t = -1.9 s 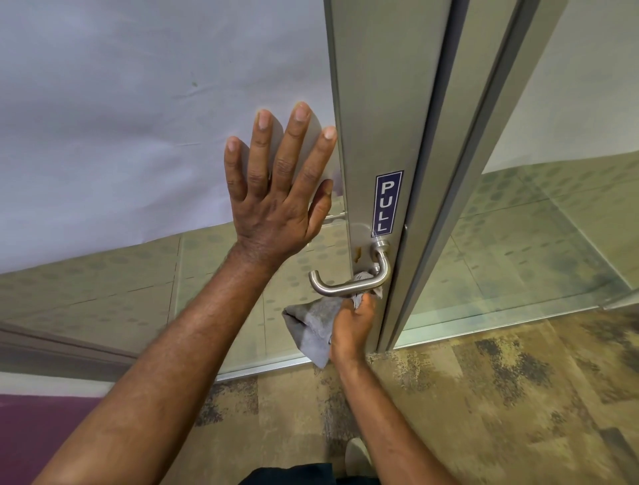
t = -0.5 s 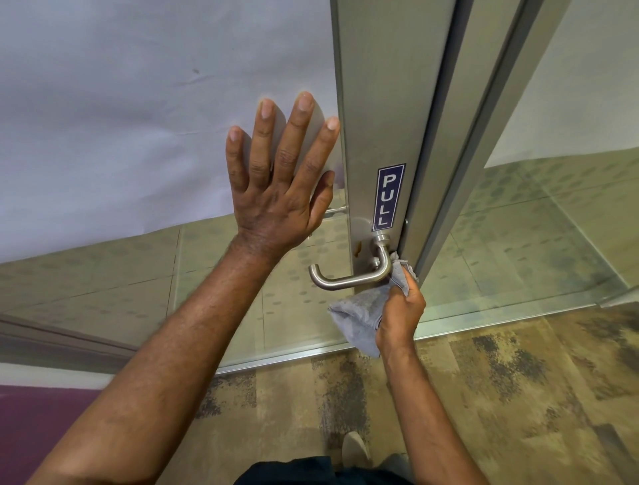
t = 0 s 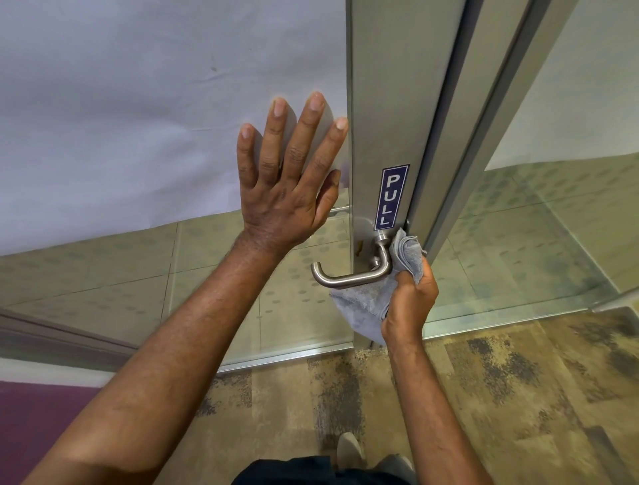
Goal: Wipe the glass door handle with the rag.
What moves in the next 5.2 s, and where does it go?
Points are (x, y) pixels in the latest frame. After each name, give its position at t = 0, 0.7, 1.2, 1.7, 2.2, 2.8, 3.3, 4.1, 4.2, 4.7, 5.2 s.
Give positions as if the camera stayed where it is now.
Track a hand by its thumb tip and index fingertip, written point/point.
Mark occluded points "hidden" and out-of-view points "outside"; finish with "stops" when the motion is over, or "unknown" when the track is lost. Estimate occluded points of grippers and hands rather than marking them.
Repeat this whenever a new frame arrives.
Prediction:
gray cleaning rag: (374, 297) (420, 287) (353, 290) (324, 282) (318, 285) (322, 283) (308, 280) (319, 276) (317, 278) (319, 269) (449, 282)
right hand: (397, 275)/(406, 247) (440, 282)/(448, 258) (366, 267)/(377, 224) (334, 253)/(366, 223) (337, 244)/(339, 240) (347, 251)/(342, 244) (325, 253)/(358, 228) (345, 258)/(334, 244) (346, 260)/(337, 243) (332, 224)/(353, 181) (464, 261)/(451, 257)

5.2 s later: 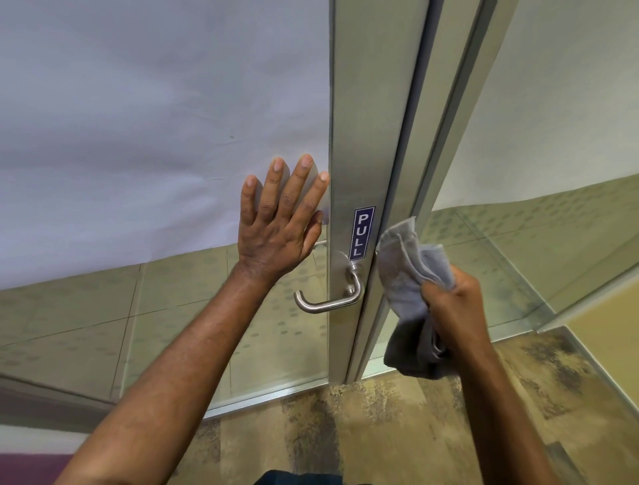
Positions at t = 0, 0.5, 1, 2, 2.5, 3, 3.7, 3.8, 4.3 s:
gray cleaning rag: (411, 298) (353, 296) (359, 351) (343, 347) (313, 343) (348, 366) (372, 298) (371, 305) (344, 309)
right hand: (421, 280)/(411, 277) (360, 301)/(351, 279) (361, 311)/(351, 310) (362, 334)/(364, 317) (337, 330)/(348, 310) (357, 345)/(345, 325) (349, 322)/(333, 288) (341, 324)/(328, 286) (306, 312)/(290, 275)

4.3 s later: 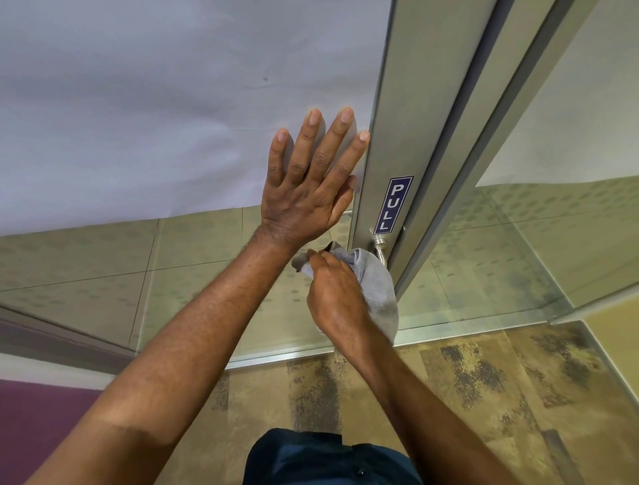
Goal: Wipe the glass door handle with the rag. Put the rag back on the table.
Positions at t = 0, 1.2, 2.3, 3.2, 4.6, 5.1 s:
gray cleaning rag: (366, 284) (405, 328) outside outside hidden outside
left hand: (343, 168)/(346, 127) (345, 171)/(348, 126) outside outside unknown
right hand: (326, 283)/(312, 243) (431, 329)/(420, 296) outside outside unknown

